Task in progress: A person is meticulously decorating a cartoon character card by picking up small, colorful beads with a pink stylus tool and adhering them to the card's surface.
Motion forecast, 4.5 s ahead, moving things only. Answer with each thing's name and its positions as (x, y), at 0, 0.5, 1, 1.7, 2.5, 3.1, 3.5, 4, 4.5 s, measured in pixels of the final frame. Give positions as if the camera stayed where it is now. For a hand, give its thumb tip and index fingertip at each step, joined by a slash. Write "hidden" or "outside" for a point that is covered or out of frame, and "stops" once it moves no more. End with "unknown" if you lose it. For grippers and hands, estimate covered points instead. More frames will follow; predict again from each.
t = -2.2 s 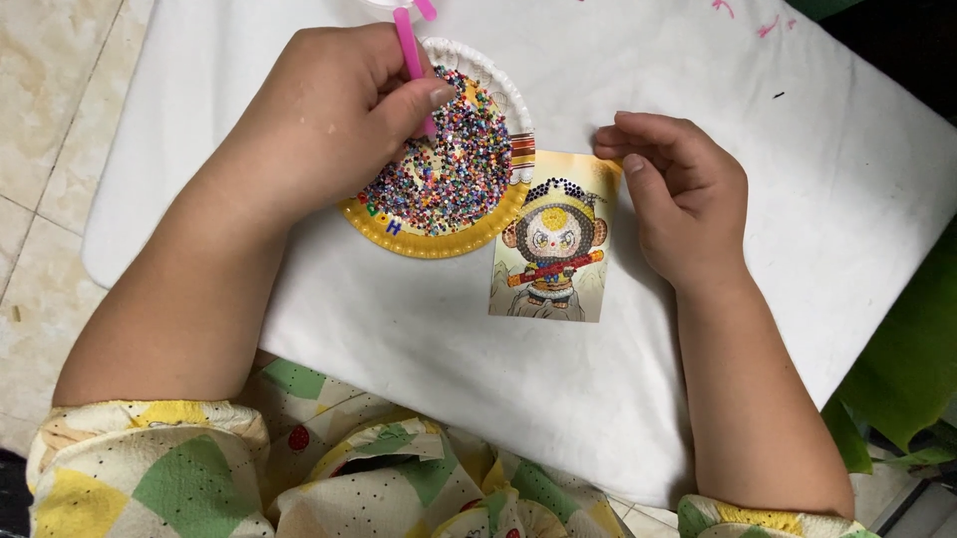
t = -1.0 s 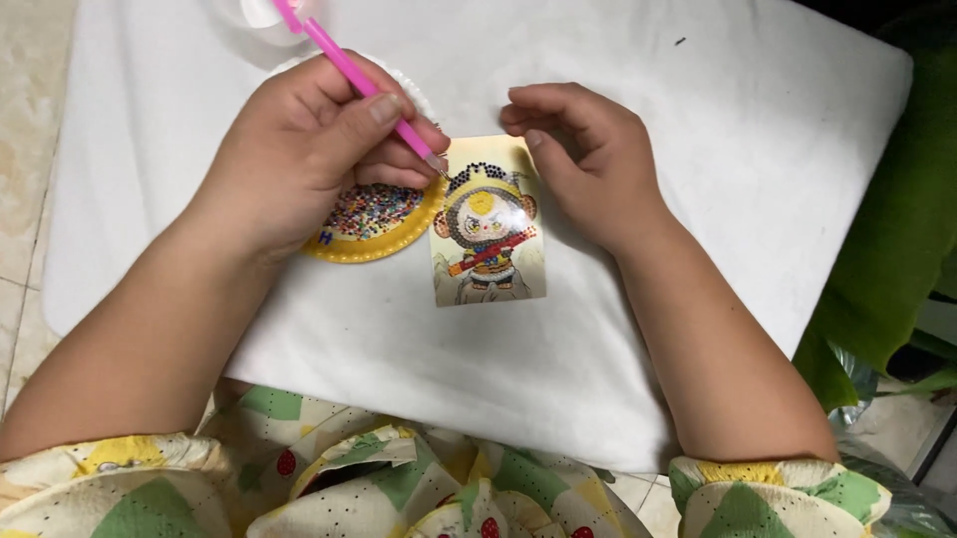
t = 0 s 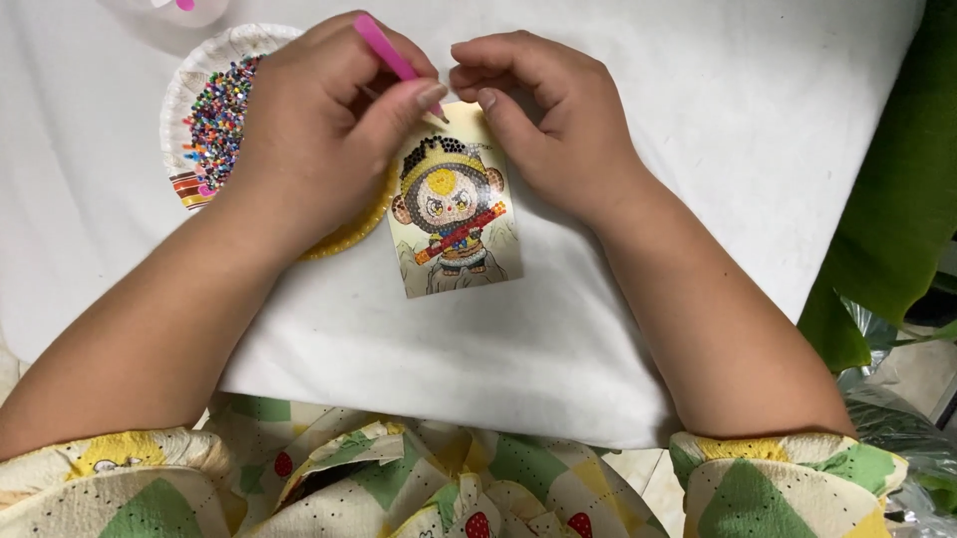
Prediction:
pink stylus pen: (401, 67) (400, 65) (434, 80) (434, 84) (427, 82) (425, 84) (413, 86) (433, 152) (450, 172)
left hand: (437, 84)/(429, 85) (437, 90)/(416, 74) (467, 106)/(445, 96) (466, 110)/(440, 101) (462, 103)/(434, 101) (463, 107)/(436, 100) (446, 105)/(430, 110) (412, 137)/(392, 142) (408, 123)/(411, 146)

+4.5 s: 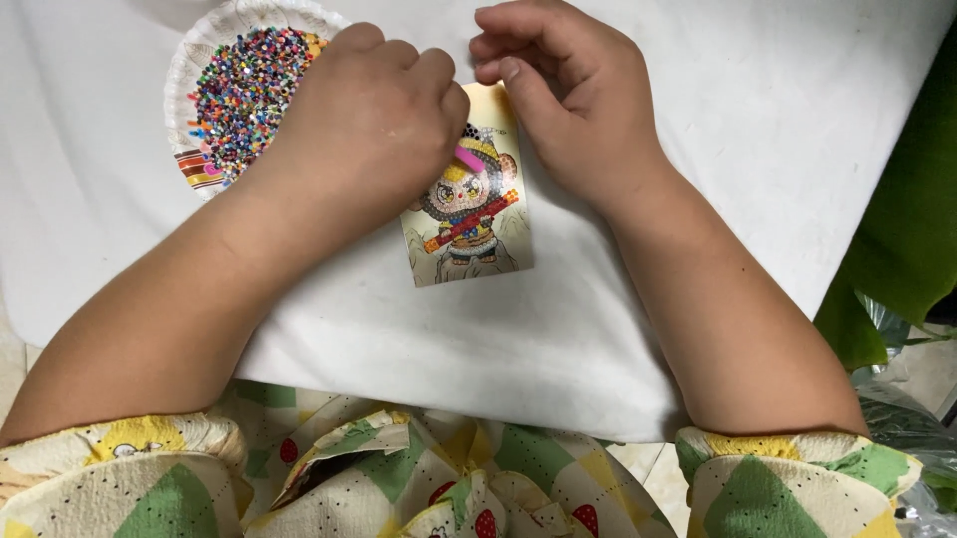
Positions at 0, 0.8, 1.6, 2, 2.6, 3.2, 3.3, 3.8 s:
pink stylus pen: (462, 155) (467, 171) (246, 130) (258, 119) (101, 40) (215, 72) (224, 74) (242, 78)
left hand: (420, 104)/(422, 128) (422, 117)/(423, 143) (215, 142)/(267, 137) (235, 133)/(259, 142) (197, 59)/(178, 66) (258, 95)/(257, 85) (265, 97)/(260, 86) (281, 98)/(278, 89)

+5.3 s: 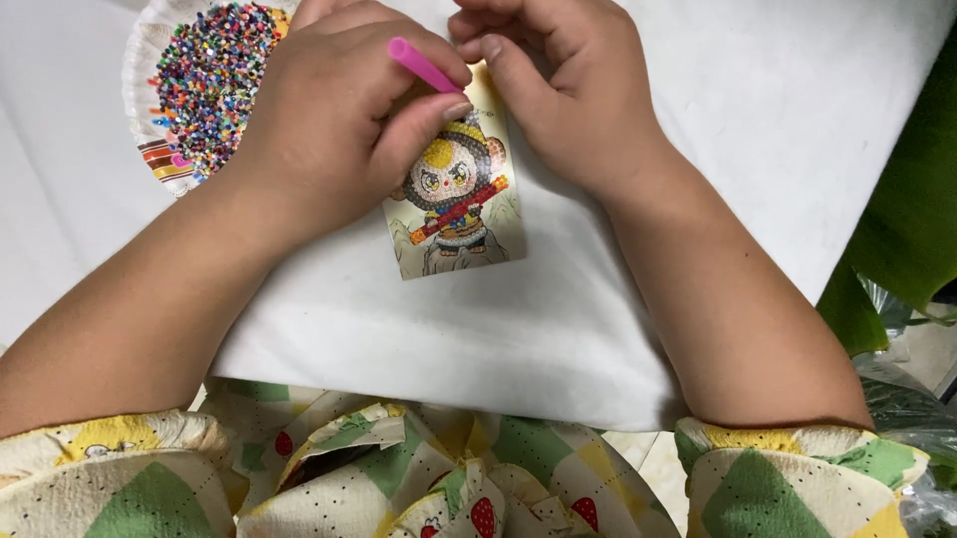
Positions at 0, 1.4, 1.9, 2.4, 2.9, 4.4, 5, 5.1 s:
pink stylus pen: (431, 75) (175, 79) (154, 85) (166, 64) (200, 74) (438, 70) stops
left hand: (464, 94)/(455, 81) (220, 76)/(254, 106) (138, 40)/(193, 69) (215, 73)/(206, 76) (239, 94)/(237, 93) (471, 105)/(457, 93) (476, 106)/(458, 101) (472, 100)/(462, 93)
right hand: (490, 40)/(464, 16) (489, 37)/outside (496, 36)/(464, 2) (497, 37)/outside (501, 42)/(466, 1) (502, 32)/(468, 36) (496, 33)/(464, 58) (499, 32)/(467, 47)

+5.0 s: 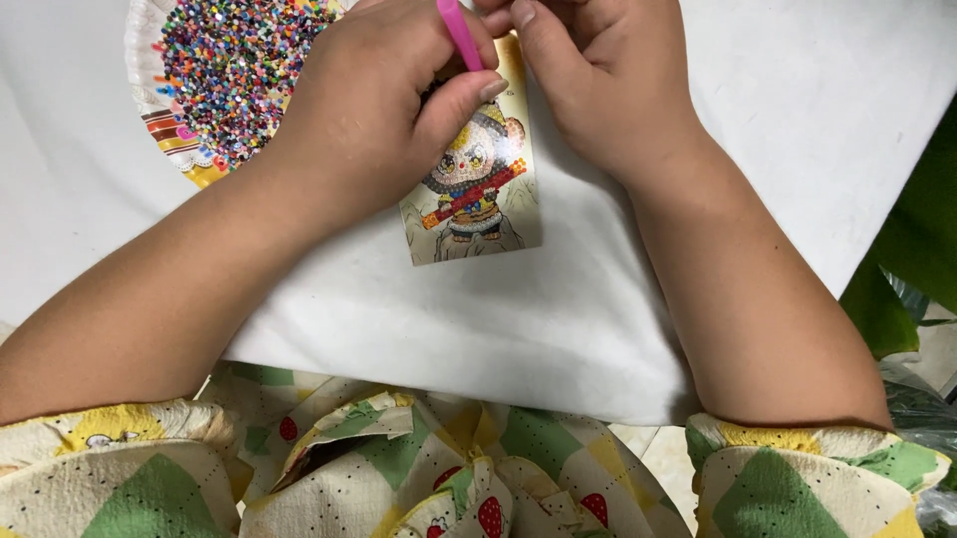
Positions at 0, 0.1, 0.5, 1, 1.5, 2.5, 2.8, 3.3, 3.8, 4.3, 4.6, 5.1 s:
pink stylus pen: (465, 45) (461, 41) (229, 9) (213, 50) (231, 33) (248, 43) (251, 42) (289, 31) (460, 51) (468, 50) outside (192, 44)
left hand: (493, 80)/(475, 73) (490, 72)/(479, 64) outside/(234, 18) (230, 5)/(234, 60) (281, 75)/(277, 75) (294, 76)/(290, 82) (300, 82)/(291, 91) (360, 80)/(355, 73) (489, 91)/(472, 81) (495, 87)/(491, 62) (347, 18)/(341, 32) (222, 41)/(242, 53)
right hand: outside/(482, 27) outside/(486, 15) (522, 2)/outside (524, 3)/outside (523, 4)/outside (522, 2)/outside (520, 0)/outside (518, 2)/outside (517, 7)/(484, 12) (517, 5)/(487, 22) (524, 9)/(491, 8) (523, 7)/outside

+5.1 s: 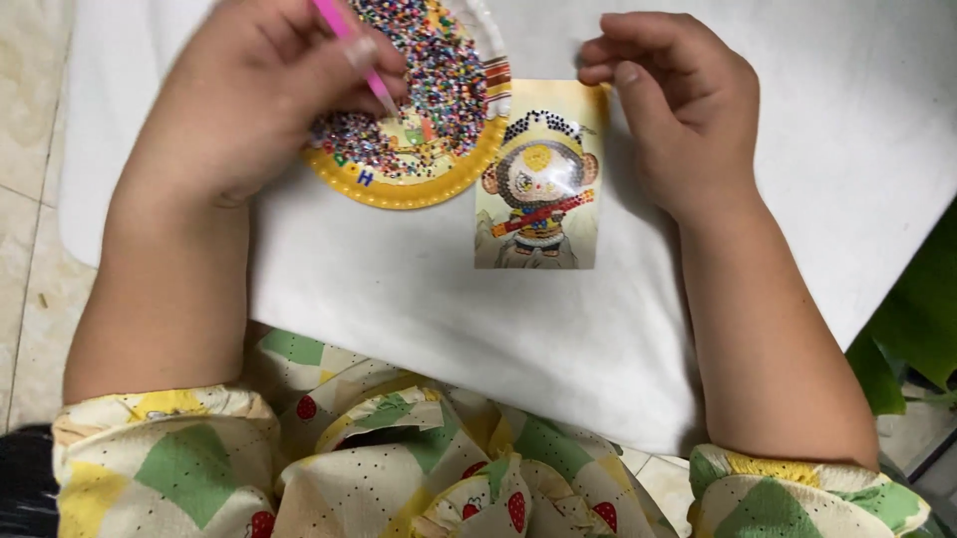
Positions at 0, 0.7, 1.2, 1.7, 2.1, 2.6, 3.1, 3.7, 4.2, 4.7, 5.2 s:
pink stylus pen: (353, 45) (378, 52) (371, 52) (377, 58) (486, 113) (489, 106) (496, 120) (461, 85) (390, 68) (378, 60) (386, 62)
left hand: (378, 47)/(389, 60) (411, 95)/(409, 77) (407, 94)/(404, 81) (419, 99)/(411, 88) (514, 139)/(508, 126) (511, 130)/(502, 112) (513, 133)/(494, 129) (493, 113)/(489, 106) (410, 78)/(408, 83) (403, 90)/(402, 86) (413, 97)/(412, 92)
right hand: (627, 65)/(608, 30) (628, 66)/(611, 31) (627, 67)/(611, 29) (630, 66)/(611, 32) (629, 69)/(604, 53) (627, 71)/(601, 55) (628, 69)/(598, 63) (629, 69)/(600, 56) (628, 66)/(611, 31) stops

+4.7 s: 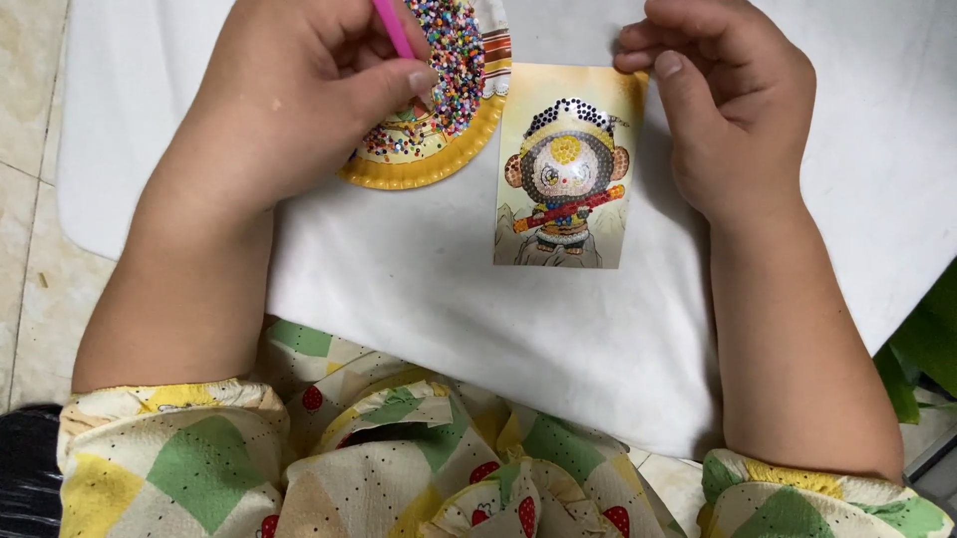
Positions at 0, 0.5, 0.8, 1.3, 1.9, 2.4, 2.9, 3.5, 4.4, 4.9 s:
pink stylus pen: (399, 39) (408, 41) (398, 39) (408, 37) (374, 11) (412, 53) (416, 57) (513, 123) stops
left hand: (425, 73)/(424, 69) (434, 81)/(434, 75) (427, 68)/(426, 65) (429, 57)/(436, 72) (413, 30)/(404, 59) (456, 97)/(443, 78) (458, 105)/(450, 86) (557, 137)/(521, 124) stops
right hand: (670, 56)/(656, 12) (669, 53)/(655, 15) (669, 55)/(652, 16) (670, 53)/(655, 16) (668, 53)/(654, 18) (670, 54)/(653, 18) (672, 55)/(654, 22) (669, 60)/(639, 47) (668, 62)/(638, 52) (663, 64)/(634, 55)

